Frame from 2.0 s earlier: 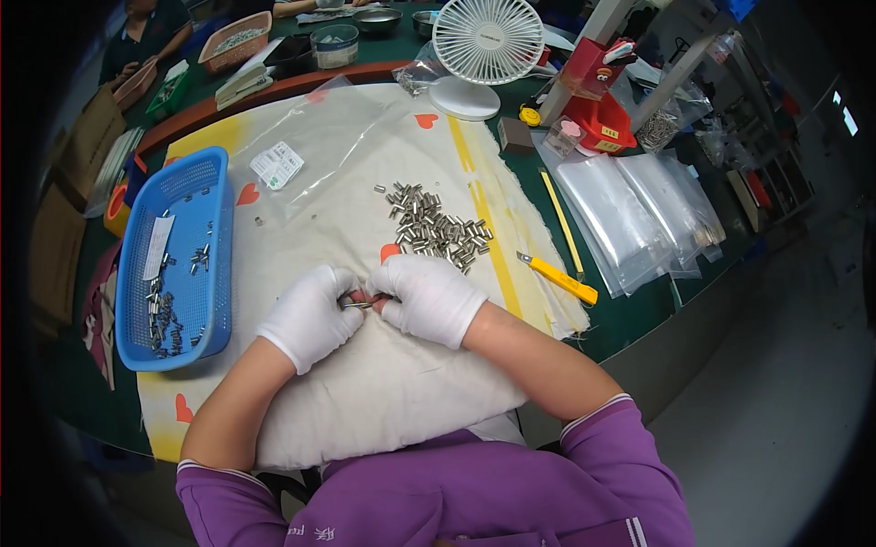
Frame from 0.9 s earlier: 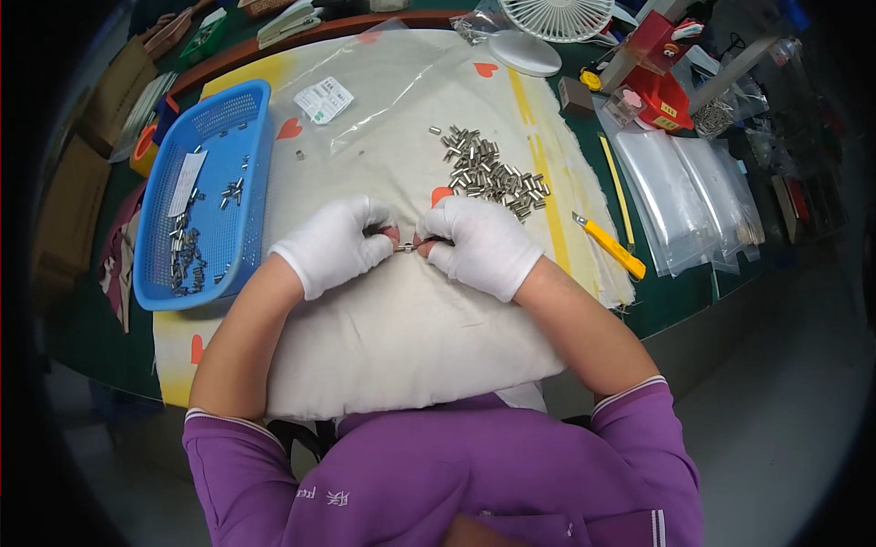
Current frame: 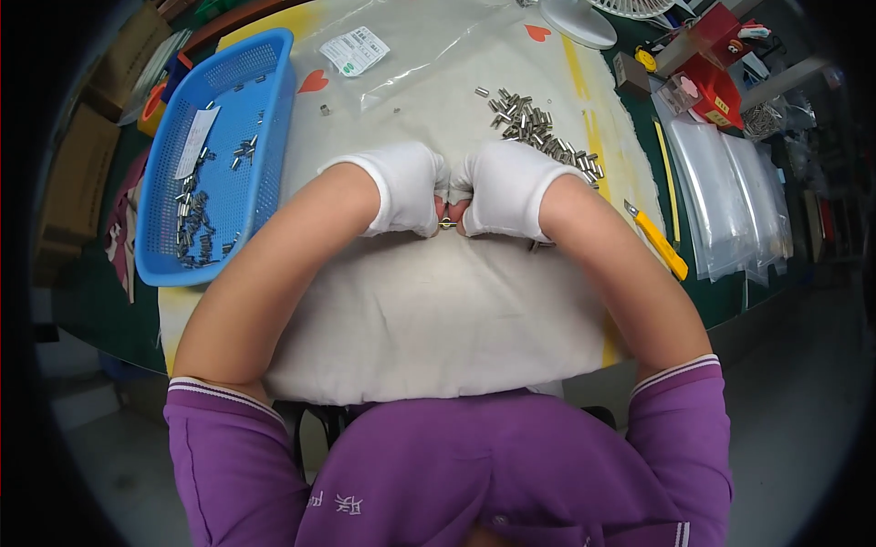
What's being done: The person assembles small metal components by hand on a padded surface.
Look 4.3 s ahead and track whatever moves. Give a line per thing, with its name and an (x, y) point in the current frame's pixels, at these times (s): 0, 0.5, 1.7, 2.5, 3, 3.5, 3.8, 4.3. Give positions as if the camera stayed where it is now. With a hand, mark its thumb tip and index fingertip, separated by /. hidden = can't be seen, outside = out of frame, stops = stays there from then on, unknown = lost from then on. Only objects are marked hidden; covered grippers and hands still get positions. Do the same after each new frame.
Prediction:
thin metal rod: (448, 223) (448, 213) (449, 213) (443, 219) (443, 219) (439, 219) (439, 216) (434, 210)
small metal sleeve: (446, 223) (447, 213) (444, 212) (441, 218) (438, 220) (433, 220) (435, 216) (431, 210)
right hand: (471, 226)/(466, 213) (469, 219)/(470, 208) (471, 215)/(467, 203) (471, 219)/(469, 213) (462, 214)/(465, 207) (464, 213)/(468, 208) (461, 218)/(460, 211) (452, 208)/(449, 202)

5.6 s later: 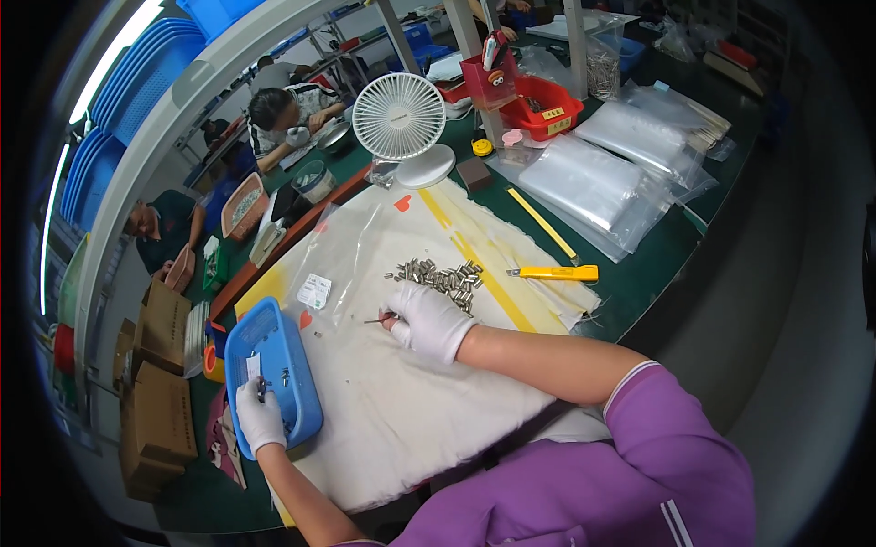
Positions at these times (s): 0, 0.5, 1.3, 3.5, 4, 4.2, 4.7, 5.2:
thin metal rod: (376, 321) (414, 258) (427, 237) (472, 187) hidden hidden hidden (460, 253)
left hand: (264, 396)/(258, 381) (368, 352)/(365, 336) (397, 289)/(418, 267) (447, 242)/(441, 236) (414, 237)/(417, 238) (421, 239)/(425, 241) (400, 250)/(420, 246) (333, 350)/(345, 337)
right hand: (387, 323)/(389, 318) (422, 272)/(421, 267) (433, 250)/(435, 243) (467, 192)/(465, 192) (460, 239)/(459, 228) (431, 251)/(425, 233) (432, 245)/(431, 237) (671, 112)/(671, 107)

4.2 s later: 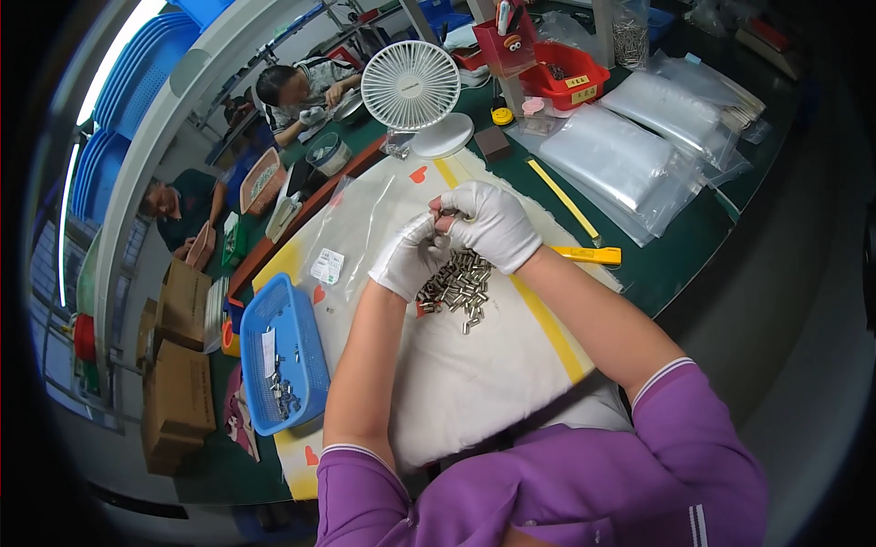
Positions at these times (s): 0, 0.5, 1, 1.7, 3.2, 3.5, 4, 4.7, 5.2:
thin metal rod: hidden hidden (460, 235) hidden (411, 232) (392, 255) (371, 283) (359, 354) (377, 358)
small metal sleeve: hidden hidden hidden hidden (436, 301) (406, 323) (411, 335) (419, 352) (420, 358)
left hand: (432, 213)/(436, 215) (408, 225)/(428, 221) (341, 329)/(354, 314) (362, 335)/(369, 321) (425, 314)/(425, 311) (394, 322)/(392, 319) (410, 337)/(406, 329) (421, 359)/(407, 332) (420, 371)/(403, 346)
right hand: (440, 226)/(435, 207) (440, 220)/(439, 212) (704, 80)/(704, 75) (567, 76)/(576, 77) (463, 205)/(459, 196) (452, 216)/(451, 208) (446, 246)/(443, 239) (433, 324)/(427, 318) (435, 344)/(433, 340)

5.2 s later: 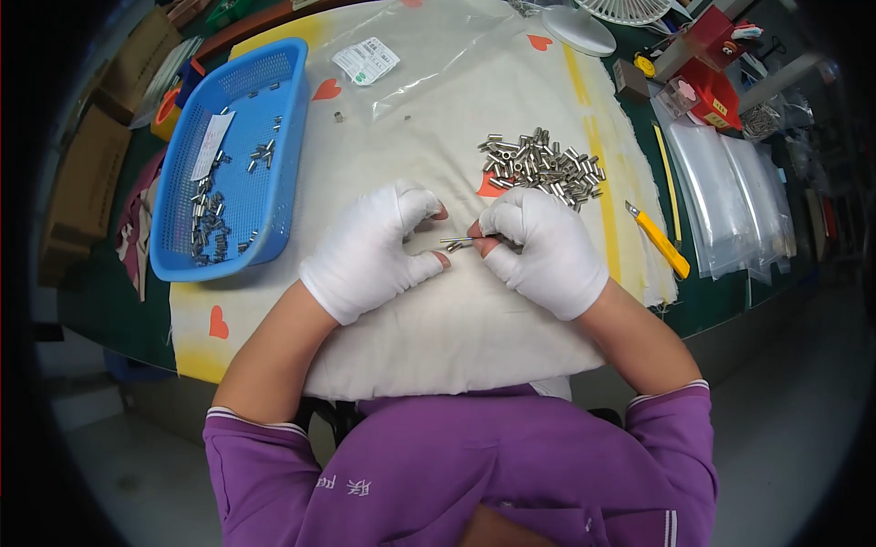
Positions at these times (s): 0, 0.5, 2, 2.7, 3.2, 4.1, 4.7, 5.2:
left hand: (441, 263)/(437, 220) (440, 249)/(434, 238) (426, 249)/(421, 242) (424, 254)/(419, 241) (428, 242)/(423, 234) (423, 241)/(420, 233) (426, 235)/(424, 224) (433, 251)/(436, 232)
right hand: (486, 240)/(488, 234) (496, 225)/(493, 215) (479, 252)/(473, 245) (476, 248)/(466, 248) (481, 241)/(477, 232) (476, 241)/(473, 233) (474, 236)/(471, 229) (475, 236)/(476, 223)

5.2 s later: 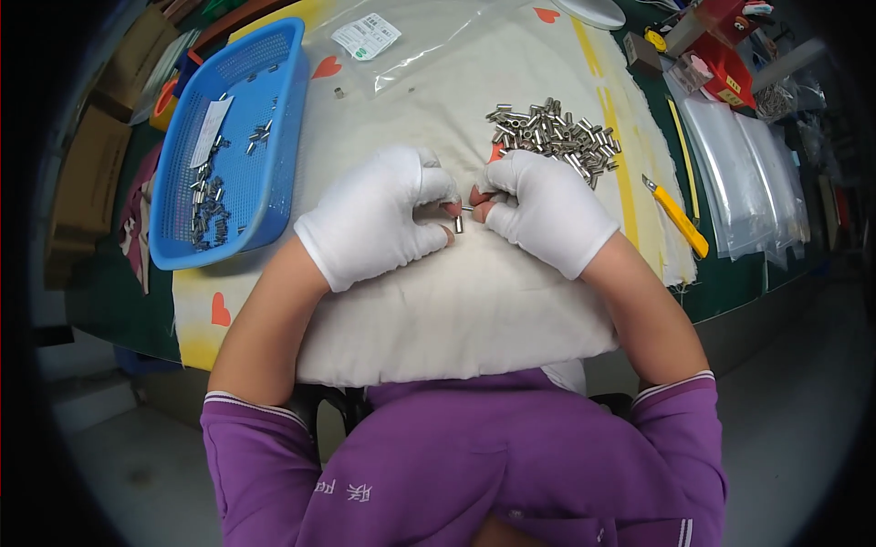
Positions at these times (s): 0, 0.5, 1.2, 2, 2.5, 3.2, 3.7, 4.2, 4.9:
thin metal rod: (465, 208) (486, 162) (537, 82) (469, 162) (462, 208) (464, 211) (464, 213) (459, 206) (471, 198)
small metal sleeve: (458, 224) (314, 113) hidden hidden hidden hidden hidden hidden hidden
small metal sleeve: hidden hidden hidden (424, 197) (437, 209) (462, 211) (462, 213) (456, 206) (473, 197)
left hand: (440, 228)/(444, 207) (292, 122)/(292, 110) (455, 120)/(457, 110) (429, 205)/(428, 194) (462, 219)/(448, 207) (437, 213)/(431, 204) (444, 214)/(438, 204) (440, 211)/(433, 204) (450, 195)/(440, 191)
right hand: (485, 212)/(486, 198) (516, 170)/(518, 154) (559, 98)/(557, 88) (500, 157)/(501, 150) (494, 210)/(492, 204) (495, 212)/(494, 206) (495, 208)/(492, 207) (492, 209)/(494, 208) (501, 200)/(496, 188)

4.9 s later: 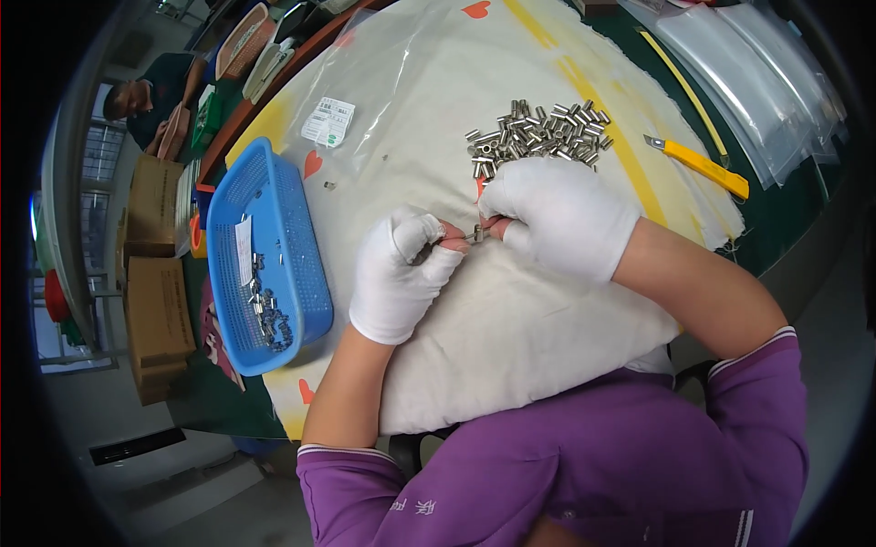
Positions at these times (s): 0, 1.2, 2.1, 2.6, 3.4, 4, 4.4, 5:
thin metal rod: (476, 237) (469, 231) (483, 238) (476, 231) (473, 227) (471, 235) (482, 122) (467, 121)
small metal sleeve: (478, 235) (468, 232) (478, 239) (474, 231) (470, 227) (277, 228) hidden hidden
left hand: (457, 242)/(443, 244) (446, 240)/(441, 239) (461, 252)/(458, 247) (459, 244)/(455, 241) (456, 238)/(451, 230) (283, 234)/(278, 225) (340, 218)/(336, 199) (457, 175)/(451, 172)
right hand: (507, 226)/(498, 216) (491, 230)/(491, 219) (509, 230)/(500, 220) (502, 222)/(496, 215) (493, 221)/(495, 214) (496, 220)/(504, 212) (513, 125)/(504, 113) (500, 125)/(496, 121)

